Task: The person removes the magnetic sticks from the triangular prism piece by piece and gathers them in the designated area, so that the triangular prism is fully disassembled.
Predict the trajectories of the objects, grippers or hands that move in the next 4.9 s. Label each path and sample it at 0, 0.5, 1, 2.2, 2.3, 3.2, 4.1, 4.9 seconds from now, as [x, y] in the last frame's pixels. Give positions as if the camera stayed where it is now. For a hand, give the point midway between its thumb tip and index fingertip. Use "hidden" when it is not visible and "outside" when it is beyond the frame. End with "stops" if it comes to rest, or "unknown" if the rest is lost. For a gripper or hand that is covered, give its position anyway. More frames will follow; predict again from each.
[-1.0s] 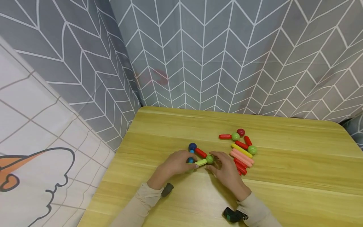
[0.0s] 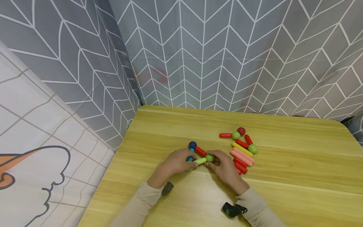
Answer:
green magnetic ball: [209, 158] [209, 158] [210, 157] [210, 157] [210, 157] [214, 156] [248, 150] [260, 155]
right hand: [204, 159] [204, 159] [204, 158] [204, 158] [205, 157] [209, 156] [245, 150] [258, 153]

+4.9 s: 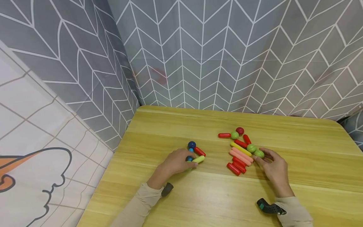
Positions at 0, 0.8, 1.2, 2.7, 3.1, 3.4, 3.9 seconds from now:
short red magnetic stick: [200, 152] [200, 152] [200, 152] [203, 155] [205, 159] stops
light green magnetic stick: [199, 160] [199, 159] [199, 160] [199, 163] [199, 168] stops
dark blue magnetic ball: [192, 145] [192, 145] [192, 145] [196, 147] [201, 149] stops
right hand: [256, 153] [256, 152] [259, 150] [221, 152] [208, 156] [204, 157] [203, 159]

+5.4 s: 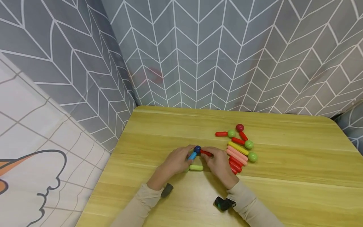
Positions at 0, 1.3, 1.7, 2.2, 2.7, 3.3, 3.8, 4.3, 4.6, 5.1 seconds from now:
short red magnetic stick: [206, 153] [215, 167] [221, 173] [225, 172] [227, 169] [228, 167] [230, 169] [233, 171] stops
light green magnetic stick: [196, 168] [196, 168] [196, 168] [196, 168] [199, 168] [199, 168] [202, 168] stops
left hand: [194, 154] [193, 155] [193, 155] [194, 155] [193, 155] [194, 170] [194, 173] stops
right hand: [200, 153] [210, 169] [217, 176] [220, 174] [223, 170] [223, 168] [205, 170] [199, 170] stops

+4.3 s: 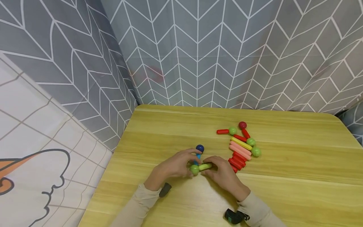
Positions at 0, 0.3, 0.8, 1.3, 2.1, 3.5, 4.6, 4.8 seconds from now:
green magnetic ball: [195, 170] [194, 170] [195, 170] [195, 169] [197, 166] [197, 163] stops
dark blue magnetic ball: [200, 149] [200, 149] [199, 148] [193, 147] [189, 146] [184, 147] stops

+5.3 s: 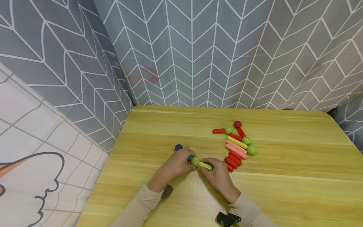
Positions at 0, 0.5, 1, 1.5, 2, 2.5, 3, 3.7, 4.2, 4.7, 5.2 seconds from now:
light green magnetic stick: [206, 166] [212, 166] [214, 167] [215, 168] [217, 167] [220, 166] [221, 165] hidden hidden [222, 168] [222, 168]
green magnetic ball: [195, 161] [193, 161] [192, 162] [195, 157] [195, 157] [196, 158] [198, 160] [200, 162] stops
light blue magnetic stick: [190, 158] [188, 157] [186, 156] [186, 152] [185, 152] [186, 154] [187, 158] [189, 160] stops
dark blue magnetic ball: [179, 148] [176, 147] hidden hidden hidden hidden [181, 156] [183, 158] stops
left hand: [194, 165] [192, 163] [189, 159] [184, 154] [184, 152] [185, 156] [185, 160] [188, 162] [189, 164] stops
right hand: [198, 166] [204, 166] [207, 168] [209, 169] [212, 168] [215, 167] [216, 166] [205, 166] [198, 164] stops

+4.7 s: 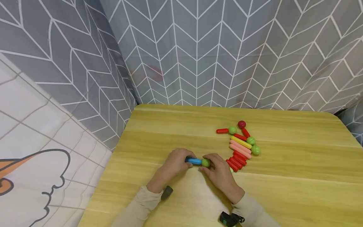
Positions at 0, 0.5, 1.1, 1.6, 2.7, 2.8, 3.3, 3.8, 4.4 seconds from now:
green magnetic ball: [206, 162] [206, 163] [207, 163] [207, 162] [222, 148] [225, 145] [241, 130] stops
right hand: [200, 164] [199, 163] [200, 163] [200, 163] [217, 149] [221, 145] [238, 128] stops

